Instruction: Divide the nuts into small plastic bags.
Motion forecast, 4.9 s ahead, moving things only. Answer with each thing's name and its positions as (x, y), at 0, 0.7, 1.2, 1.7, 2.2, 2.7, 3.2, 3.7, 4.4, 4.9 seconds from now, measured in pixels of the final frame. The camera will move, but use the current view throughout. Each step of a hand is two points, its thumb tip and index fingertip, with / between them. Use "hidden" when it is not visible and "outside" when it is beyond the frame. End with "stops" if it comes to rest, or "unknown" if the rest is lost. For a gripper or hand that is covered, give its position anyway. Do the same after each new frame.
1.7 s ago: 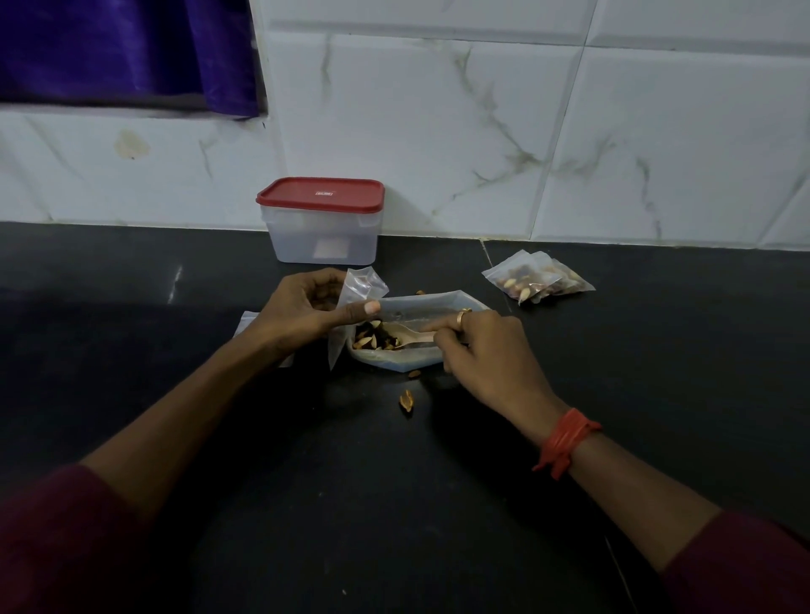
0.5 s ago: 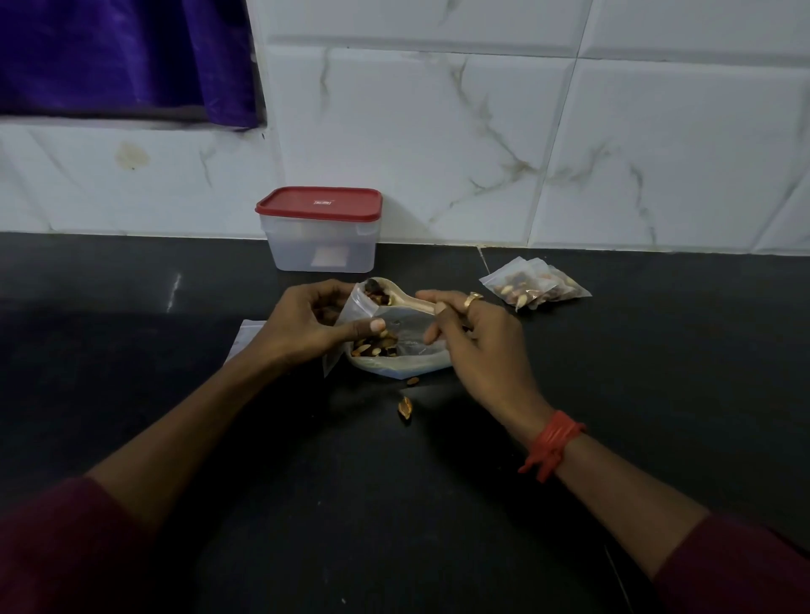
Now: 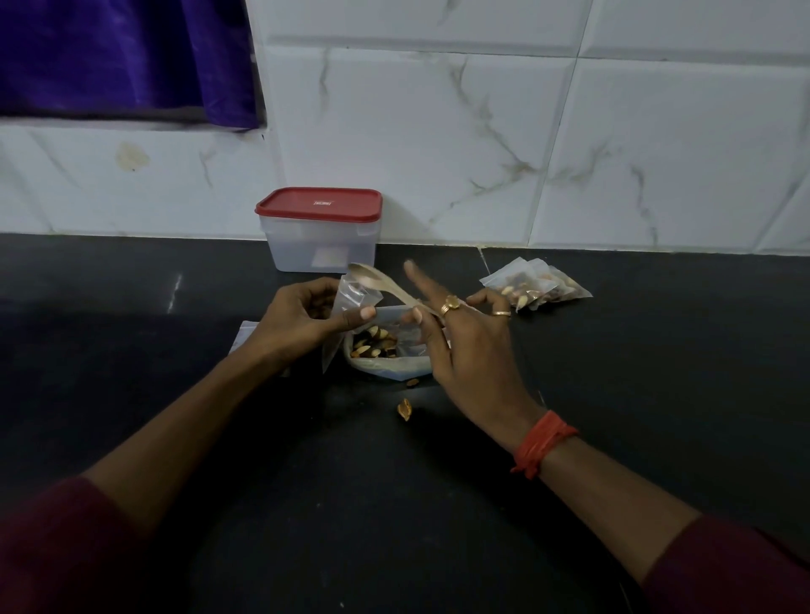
wooden spoon: (399, 292) (390, 342) (398, 333) (427, 318) (451, 319) (424, 336) (422, 343) (418, 344) (443, 308) (399, 307)
left hand: (368, 315)/(365, 294) (361, 303)/(356, 281) (362, 305)/(356, 282) (365, 310)/(360, 288) (370, 318)/(364, 294) (368, 325)/(367, 295) (368, 322)/(367, 293) (367, 319)/(364, 291) (379, 330)/(373, 296) (369, 324)/(372, 297)
right hand: (421, 304)/(411, 259) (424, 341)/(397, 333) (444, 327)/(410, 320) (457, 318)/(436, 305) (465, 306)/(458, 309) (452, 326)/(423, 324) (446, 326)/(421, 331) (453, 328)/(423, 334) (484, 300)/(455, 300) (422, 316)/(399, 282)

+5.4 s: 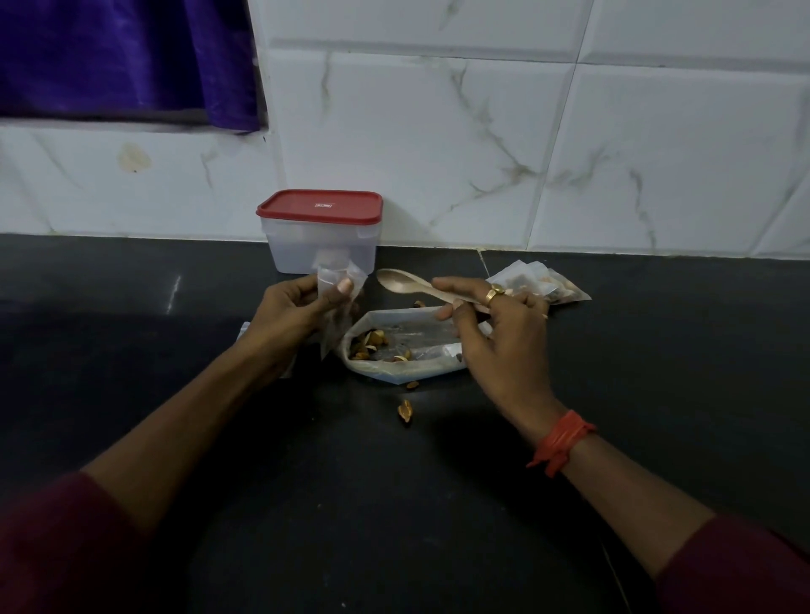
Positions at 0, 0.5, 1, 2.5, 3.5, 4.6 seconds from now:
wooden spoon: (429, 289) (444, 339) (421, 346) (405, 344) stops
small clear zip bag: (338, 301) (351, 304) stops
left hand: (345, 288)/(353, 285) (363, 311)/(366, 291) (365, 316)/(368, 294) stops
right hand: (459, 293)/(433, 275) (474, 299)/(472, 326) (439, 316)/(423, 324) (423, 319)/(413, 328) (425, 338)/(403, 333) (439, 333)/(415, 341)

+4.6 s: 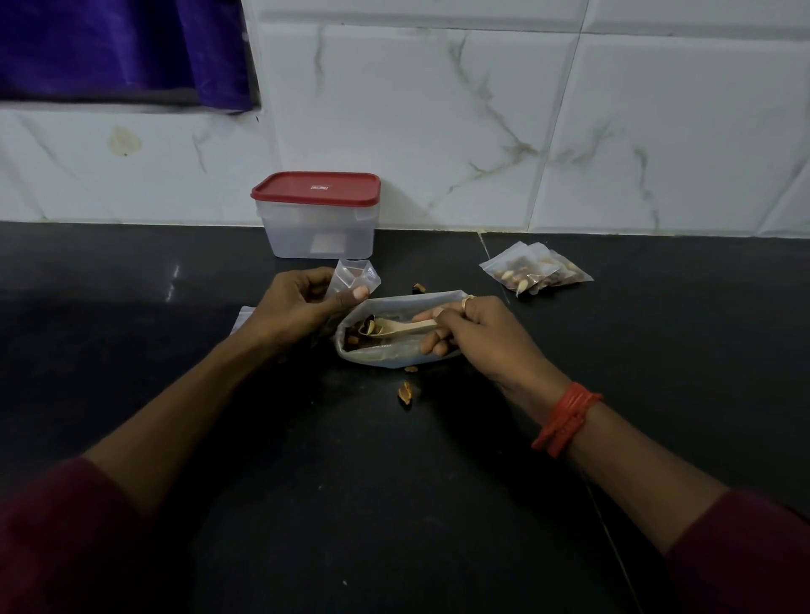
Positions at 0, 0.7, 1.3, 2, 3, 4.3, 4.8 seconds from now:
wooden spoon: (409, 327) (433, 307) (405, 282) (412, 267) (423, 336) stops
small clear zip bag: (349, 287) (356, 289) (350, 290) (348, 285) (382, 288) (400, 297) (426, 316)
left hand: (359, 296)/(361, 281) (364, 304)/(370, 277) (366, 300)/(373, 282) (360, 293)/(365, 273) (352, 241)/(407, 259) (403, 289)/(406, 279) (400, 284)/(397, 277)
right hand: (439, 315)/(415, 323) (468, 290)/(443, 299) (424, 284)/(411, 257) (429, 280)/(421, 240) (413, 300)/(411, 296) (404, 311)/(417, 297) (434, 282)/(438, 278)

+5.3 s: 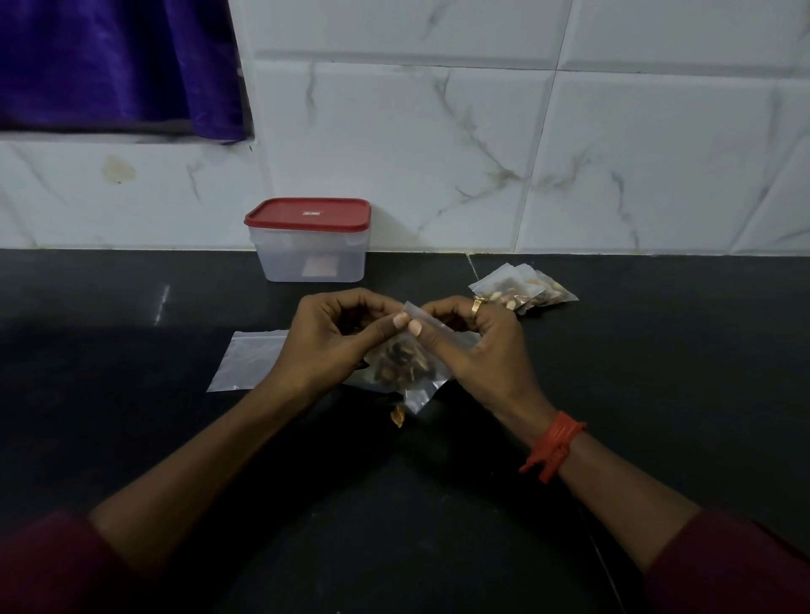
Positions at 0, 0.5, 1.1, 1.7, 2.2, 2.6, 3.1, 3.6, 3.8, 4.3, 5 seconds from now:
small clear zip bag: (414, 356) (413, 352) (410, 341) (411, 332) (407, 302) (476, 258) (490, 289) stops
small clear zip bag: (247, 360) (247, 360) (247, 360) (247, 360) (247, 360) (247, 360) (247, 360) (259, 358) (283, 344) (378, 298) (400, 294)
left hand: (403, 320)/(404, 312) (401, 316)/(403, 316) (391, 305)/(391, 306) (378, 295)/(380, 296) (364, 285)/(366, 275) (343, 278)/(338, 261) (282, 269)/(283, 254) (264, 339)/(257, 323) (277, 310)/(267, 306) (373, 301)/(380, 292) (390, 307)/(385, 309)
right hand: (414, 323)/(417, 317) (415, 322)/(419, 320) (432, 320)/(444, 327) (418, 332)/(431, 308) (424, 325)/(429, 301) (491, 274)/(499, 261) (503, 283)/(514, 264) (420, 331)/(417, 316) (394, 364)/(386, 353) (398, 339)/(398, 296) (392, 334)/(407, 298)

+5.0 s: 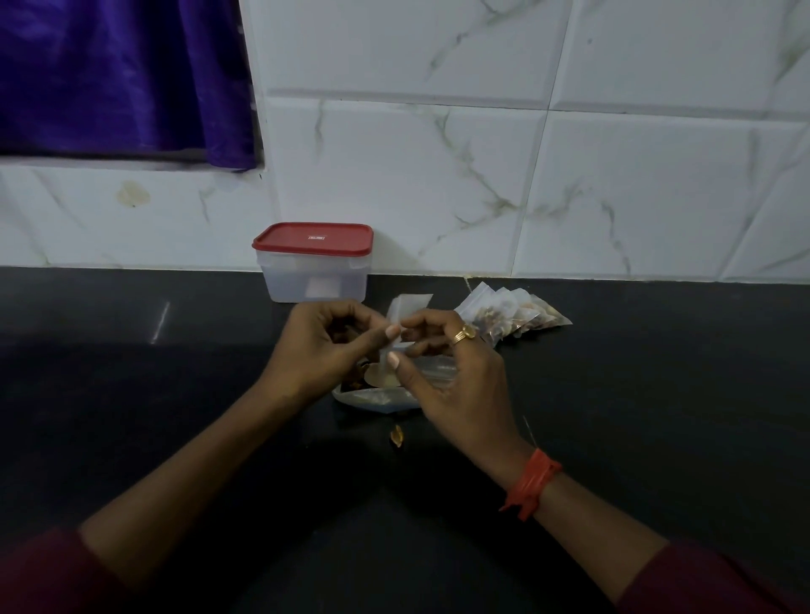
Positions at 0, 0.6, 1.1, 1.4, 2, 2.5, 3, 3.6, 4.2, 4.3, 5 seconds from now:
wooden spoon: (380, 376) (380, 376) (380, 376) (380, 376) (380, 376) (380, 376) (380, 376) (380, 376) (407, 363) (415, 360) (404, 354)
small clear zip bag: (404, 327) (401, 328) (398, 325) (399, 326) (403, 336) (402, 327) (396, 349) (349, 319) (340, 351) (339, 354) (341, 347)
large open plastic pouch of nuts: (390, 389) (390, 389) (390, 389) (390, 389) (390, 389) (390, 389) (390, 389) (390, 389) (390, 389) (390, 389) (400, 365)
left hand: (392, 331)/(387, 332) (399, 343)/(396, 348) (393, 351)/(388, 353) (395, 356)/(388, 357) (404, 361)/(395, 371) (365, 321)/(374, 306) (410, 378)/(406, 302) (364, 338)/(343, 289) (359, 358)/(356, 326) (362, 366)/(355, 330) (358, 358)/(339, 317)
right hand: (393, 356)/(408, 322) (404, 354)/(409, 324) (411, 356)/(407, 351) (404, 360)/(403, 356) (423, 353)/(409, 339) (432, 336)/(416, 330) (424, 357)/(401, 351) (441, 381)/(447, 360) (425, 355)/(420, 340) (433, 351)/(426, 332) (428, 364)/(414, 346)

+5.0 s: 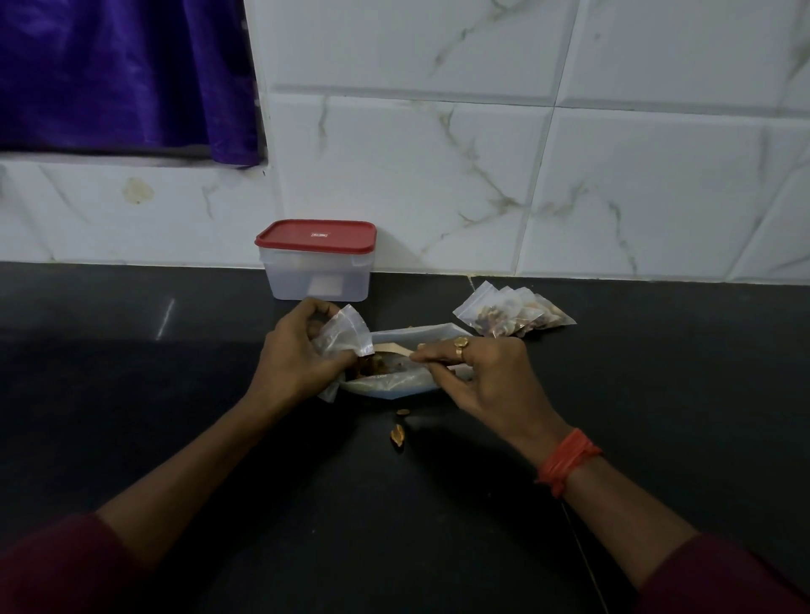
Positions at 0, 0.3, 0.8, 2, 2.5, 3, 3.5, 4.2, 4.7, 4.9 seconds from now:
wooden spoon: (405, 352) (408, 344) (413, 357) (425, 342) (418, 328) (405, 324) (426, 342) (390, 355) (393, 353) (395, 361)
left hand: (359, 356)/(340, 314) (359, 349)/(338, 307) (357, 344)/(335, 317) (374, 343)/(358, 302) (386, 363)/(369, 314) (373, 346)/(370, 315) (357, 330)/(348, 310) (355, 345)/(338, 314) (358, 355)/(338, 314) (357, 360)/(340, 315)
right hand: (430, 363)/(415, 344) (437, 352)/(420, 336) (432, 357)/(421, 344) (464, 338)/(448, 334) (454, 330)/(441, 318) (427, 337)/(418, 314) (451, 339)/(440, 329) (423, 367)/(402, 349) stops

